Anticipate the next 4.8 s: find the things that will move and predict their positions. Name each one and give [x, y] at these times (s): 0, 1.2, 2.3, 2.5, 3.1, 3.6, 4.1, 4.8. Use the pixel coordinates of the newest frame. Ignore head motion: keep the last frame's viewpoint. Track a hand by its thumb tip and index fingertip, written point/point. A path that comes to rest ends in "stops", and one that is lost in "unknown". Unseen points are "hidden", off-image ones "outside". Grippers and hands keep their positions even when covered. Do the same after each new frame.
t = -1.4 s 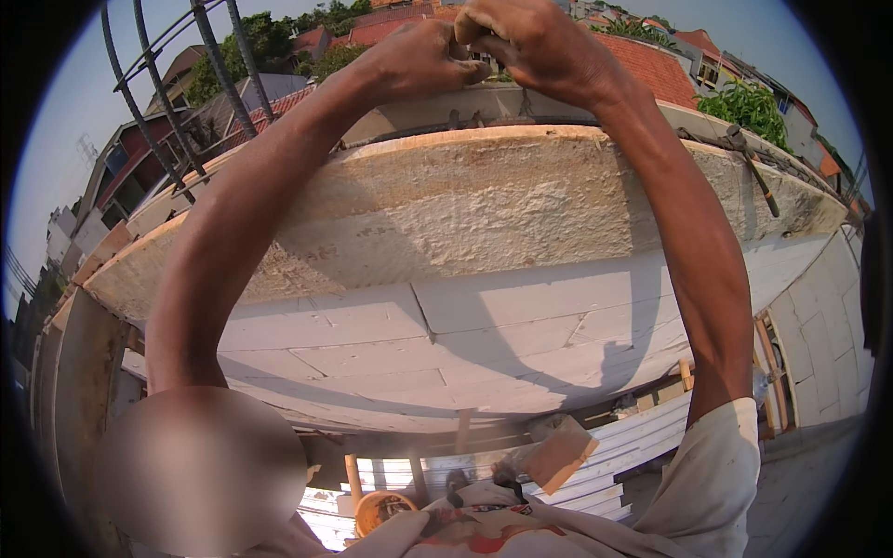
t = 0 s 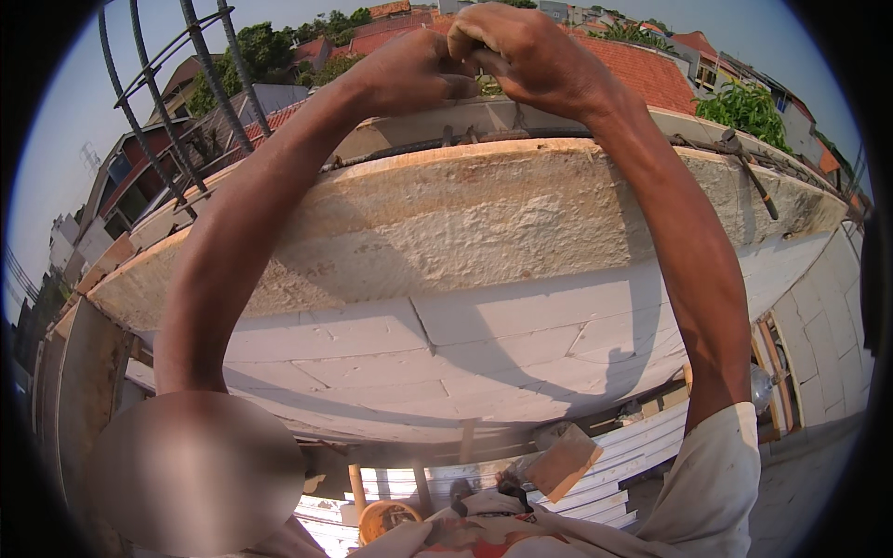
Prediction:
steel pincers with orange-banded handles: [748, 167] [748, 167] [748, 167] [748, 167] [748, 167] [732, 157] [769, 129] hidden
left hand: [470, 88]/[469, 80] [441, 83]/[455, 75] [461, 228]/[402, 107] [465, 231]/[405, 136] [457, 200]/[398, 98] [349, 89]/[371, 95] [363, 76]/[391, 54] [397, 112]/[405, 82]
right hand: [470, 58]/[479, 55] [481, 65]/[518, 81] [458, 173]/[484, 124] [457, 169]/[484, 149] [496, 211]/[501, 138] [736, 189]/[753, 163] [774, 145]/[767, 147] [775, 93]/[786, 106]

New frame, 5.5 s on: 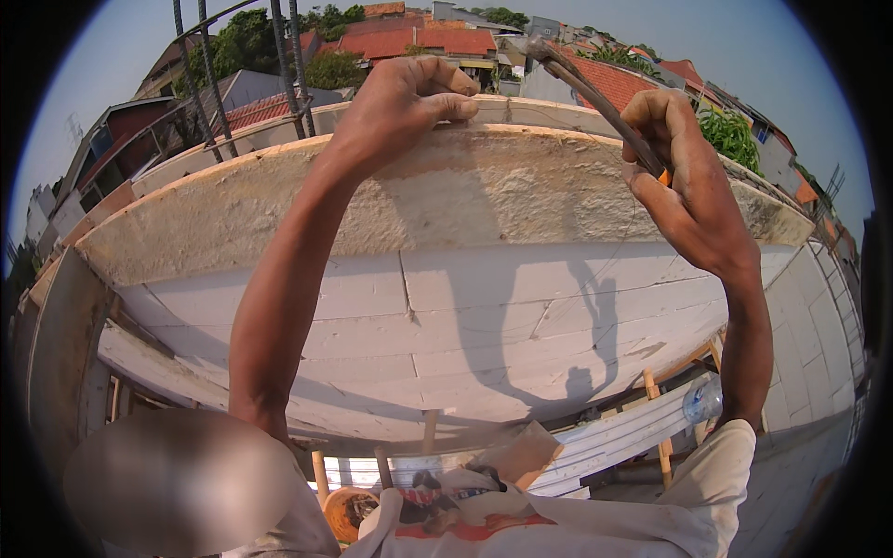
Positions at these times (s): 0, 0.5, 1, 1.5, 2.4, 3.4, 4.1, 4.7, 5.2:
steel pincers with orange-banded handles: [600, 103] [599, 42] [517, 94] [631, 23] [693, 73] [686, 133] [675, 155] [660, 184] [660, 184]
thin metal tie wire: hidden [613, 211] [613, 211] [613, 211] [613, 211] [613, 211] [613, 211] [497, 123] [508, 135]
left hand: [474, 103]/[465, 98] [475, 106]/[463, 104] [478, 115]/[460, 114] [465, 108]/[461, 96] [430, 87]/[425, 70] [442, 105]/[424, 94] [453, 110]/[434, 98] [460, 180]/[421, 113] [458, 176]/[422, 134]
right hand: [635, 164]/[628, 130] [577, 83]/[580, 53] [566, 106]/[559, 77] [586, 49]/[576, 33] [660, 52]/[655, 42] [665, 118]/[674, 121] [572, 112]/[584, 76] [501, 135]/[507, 126] [504, 157]/[493, 142]

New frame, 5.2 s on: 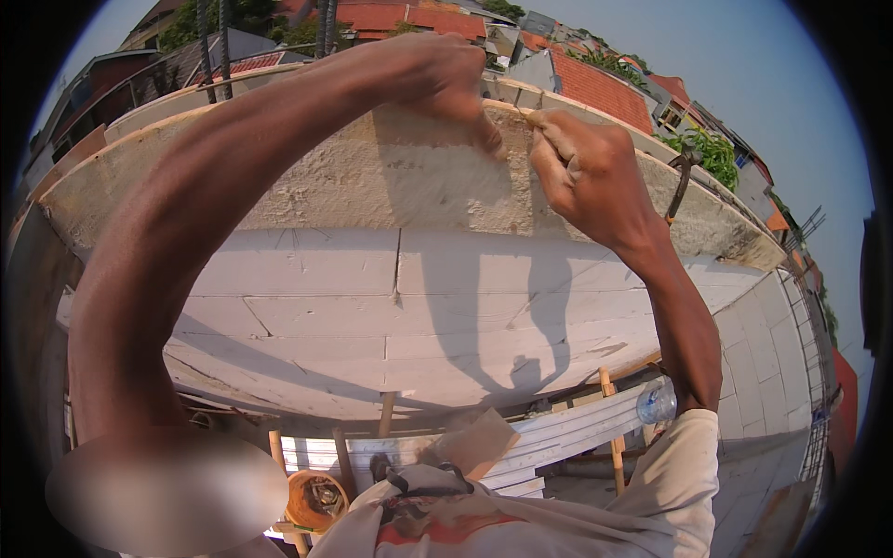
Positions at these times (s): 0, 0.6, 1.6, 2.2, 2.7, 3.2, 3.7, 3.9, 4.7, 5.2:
steel pincers with orange-banded handles: [681, 181] [681, 181] [681, 181] [681, 181] [681, 181] [681, 181] [681, 181] [681, 181] [674, 179] [711, 165]
thin metal tie wire: [530, 120] [498, 93] [498, 65] [508, 68] [553, 94] [527, 74] [520, 129] [507, 127] [584, 199] hidden
left hand: [484, 153]/[446, 102] [487, 134]/[460, 86] [495, 146]/[466, 79] [505, 154]/[467, 59] [485, 150]/[449, 61] [495, 153]/[460, 61] [488, 148]/[486, 46] [483, 143]/[495, 53] [530, 268]/[518, 237] [429, 375]/[424, 362]
right hand: [542, 142]/[533, 125] [510, 91]/[519, 101] [506, 85]/[515, 82] [512, 84]/[519, 83] [535, 95]/[556, 106] [532, 88]/[549, 87] [522, 146]/[527, 128] [520, 148]/[523, 129] [664, 203]/[670, 205] [695, 184]/[695, 186]

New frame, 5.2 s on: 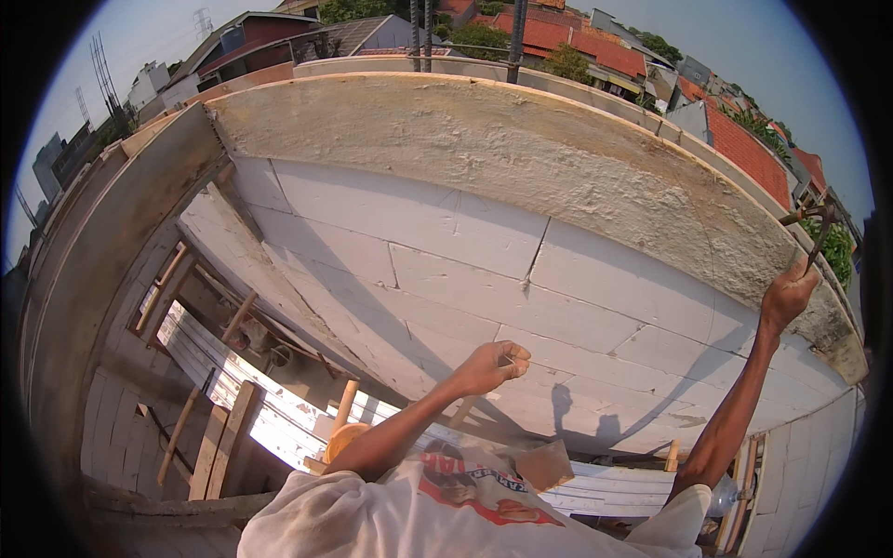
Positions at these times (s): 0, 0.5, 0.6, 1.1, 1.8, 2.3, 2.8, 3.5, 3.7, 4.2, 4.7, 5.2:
steel pincers with orange-banded handles: [818, 240] hidden [803, 209] [705, 244] [656, 259] [638, 246] [641, 250] [611, 243] [651, 255] [506, 339] [457, 389] [458, 397]
thin metal tie wire: hidden hidden hidden [677, 223] [645, 226] [636, 225] [636, 231] [603, 244] [604, 250] hidden hidden hidden
left hand: [526, 368]/[525, 357] [563, 310]/[560, 296] [599, 269]/[594, 256] [676, 214]/[677, 224] [646, 232]/[641, 233] [632, 231]/[626, 229] [624, 239]/[621, 237] [599, 247]/[599, 251] [594, 245]/[591, 250] [534, 336]/[518, 337] [457, 353]/[455, 373] [458, 360]/[461, 380]
right hand: [801, 255]/[801, 259] [829, 231]/[829, 229] [773, 245]/[778, 236] [703, 291]/[710, 275] [637, 290]/[635, 302] [599, 263]/[594, 294] [598, 262]/[595, 291] [592, 265]/[589, 292] [597, 271]/[588, 299] [502, 380]/[511, 374] [687, 200]/[667, 174] [652, 115]/[656, 113]

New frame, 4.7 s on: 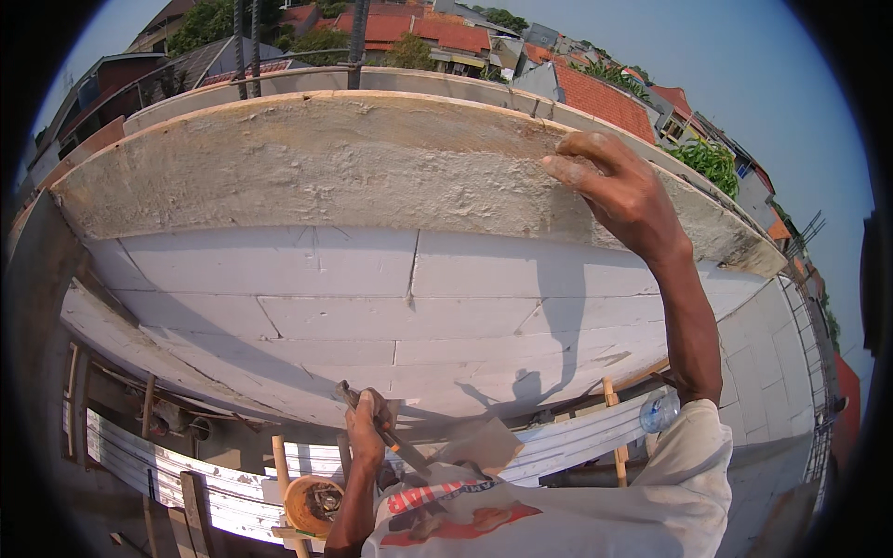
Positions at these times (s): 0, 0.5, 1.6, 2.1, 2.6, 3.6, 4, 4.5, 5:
steel pincers with orange-banded handles: [380, 425] [384, 431] [365, 444] [365, 444] [355, 451] [352, 450] [358, 448] [354, 456] [354, 460]
left hand: [365, 391]/[371, 411] [368, 396]/[380, 414] [349, 414]/[359, 428] [348, 413]/[361, 429] [338, 421]/[347, 434] [334, 424]/[342, 439] [341, 419]/[348, 435] [335, 427]/[345, 441] [332, 434]/[344, 449]
right hand: [574, 178]/[549, 157] [520, 93]/[523, 89] [521, 104]/[528, 90] [502, 104]/[520, 111] [543, 113]/[552, 117] [507, 93]/[512, 92] [521, 95]/[527, 95] [530, 97]/[528, 95] [516, 98]/[525, 86]

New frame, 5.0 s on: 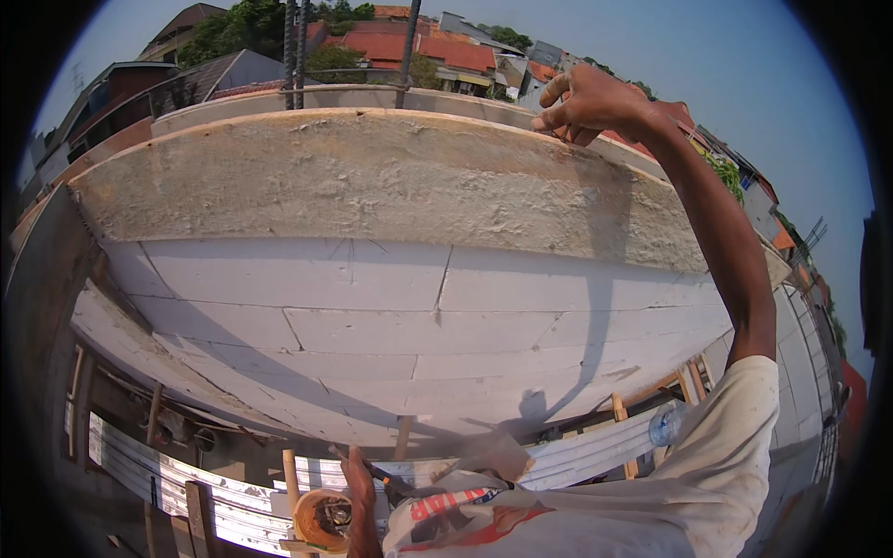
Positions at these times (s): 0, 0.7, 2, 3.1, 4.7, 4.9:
steel pincers with orange-banded handles: [374, 472] [382, 462] [397, 489] [398, 499] [368, 481] [384, 478]
left hand: [353, 446]/[364, 460] [367, 437]/[379, 451] [369, 469]/[383, 475] [385, 477]/[398, 490] [362, 470]/[368, 476] [350, 495]/[370, 499]

